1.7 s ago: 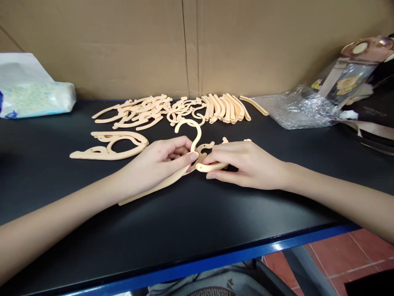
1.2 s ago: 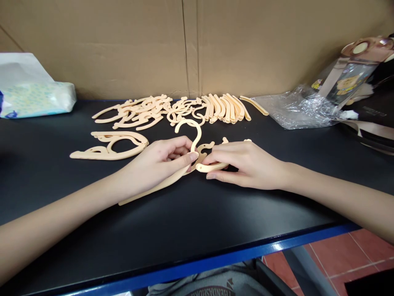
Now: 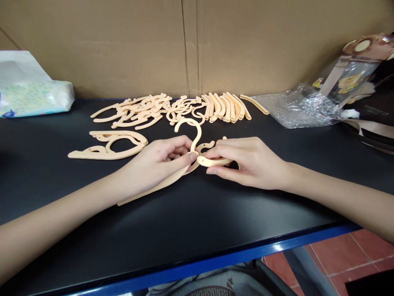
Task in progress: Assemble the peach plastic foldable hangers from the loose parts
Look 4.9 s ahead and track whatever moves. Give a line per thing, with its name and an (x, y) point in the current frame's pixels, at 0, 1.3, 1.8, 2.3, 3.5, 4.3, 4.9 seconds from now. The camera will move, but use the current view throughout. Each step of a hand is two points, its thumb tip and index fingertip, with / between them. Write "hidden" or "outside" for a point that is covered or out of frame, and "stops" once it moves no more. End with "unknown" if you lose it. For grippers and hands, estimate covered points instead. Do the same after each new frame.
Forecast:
peach hanger arm with hook: (183, 169) (182, 170) (187, 168) (188, 172) (187, 182) (189, 166) (213, 137)
peach grooved hanger arm: (225, 161) (226, 156) (228, 154) (230, 152) (240, 150) (231, 158) (248, 126)
left hand: (204, 160)/(196, 162) (201, 156)/(194, 164) (201, 156)/(200, 171) (202, 161)/(200, 177) (202, 176)/(207, 187) (201, 160)/(209, 171) (195, 147)/(205, 144)
right hand: (212, 169)/(206, 166) (211, 166)/(206, 162) (211, 164)/(209, 158) (211, 166)/(211, 162) (214, 166)/(213, 168) (208, 169)/(214, 162) (232, 123)/(231, 110)

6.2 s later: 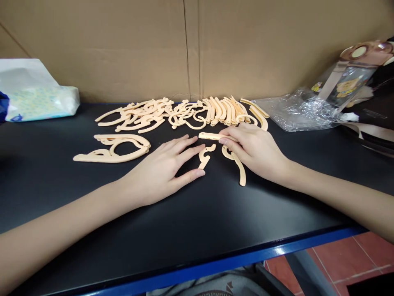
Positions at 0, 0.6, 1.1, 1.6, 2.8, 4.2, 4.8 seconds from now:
peach hanger arm with hook: (222, 137) (223, 135) (222, 136) (223, 137) (221, 140) (221, 140) (223, 149)
peach grooved hanger arm: (260, 117) (265, 112) (262, 113) (263, 113) (257, 116) (254, 117) (275, 58)
peach curved hanger end clip: (203, 162) (202, 157) (198, 155) (176, 204) (176, 193) (186, 169) (186, 161)
left hand: (203, 173)/(205, 147) (193, 164)/(201, 158) (192, 163)/(195, 156) (181, 152)/(189, 149) (193, 165)/(184, 165) (189, 170)/(178, 176) (200, 164)/(183, 170)
right hand: (222, 139)/(222, 141) (223, 137)/(222, 139) (223, 139)/(222, 141) (223, 138)/(222, 142) (221, 142)/(218, 146) (222, 141)/(219, 145) (221, 155)/(212, 142)

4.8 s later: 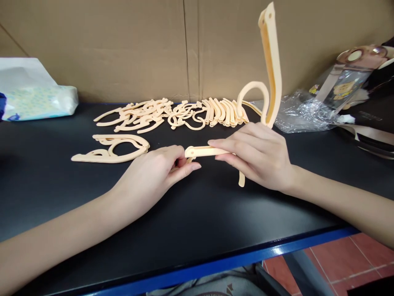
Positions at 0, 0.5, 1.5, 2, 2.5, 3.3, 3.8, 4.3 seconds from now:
peach hanger arm with hook: (222, 150) (216, 155) (222, 153) (216, 159) (217, 160) (215, 165) stops
peach grooved hanger arm: (272, 62) (230, 111) (233, 108) (245, 150) (273, 150) stops
peach curved hanger end clip: (185, 162) (175, 166) (183, 161) (182, 167) (179, 160) (183, 170) stops
left hand: (199, 165)/(182, 170) (197, 165)/(182, 167) (192, 161)/(181, 171) (199, 166)/(177, 173) (193, 158)/(174, 171) (200, 172)/(177, 175) stops
right hand: (220, 156)/(211, 143) (217, 159)/(207, 150) (218, 154)/(214, 153) (214, 161)/(211, 160) (212, 163)/(211, 160) (212, 169)/(208, 164) stops

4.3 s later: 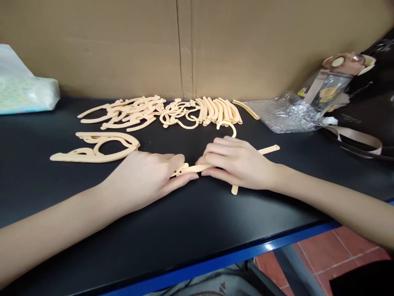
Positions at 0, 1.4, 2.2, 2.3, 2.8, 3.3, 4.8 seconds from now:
peach grooved hanger arm: (263, 151) (265, 157) (268, 158) (268, 159) (267, 161) (270, 158) (267, 145)

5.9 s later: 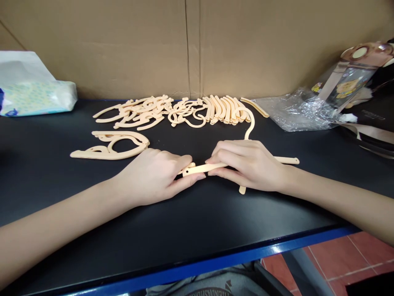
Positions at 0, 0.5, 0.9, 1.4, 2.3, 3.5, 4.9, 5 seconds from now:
peach grooved hanger arm: (279, 160) (257, 133) (256, 128) (250, 128) (277, 154) (280, 161) stops

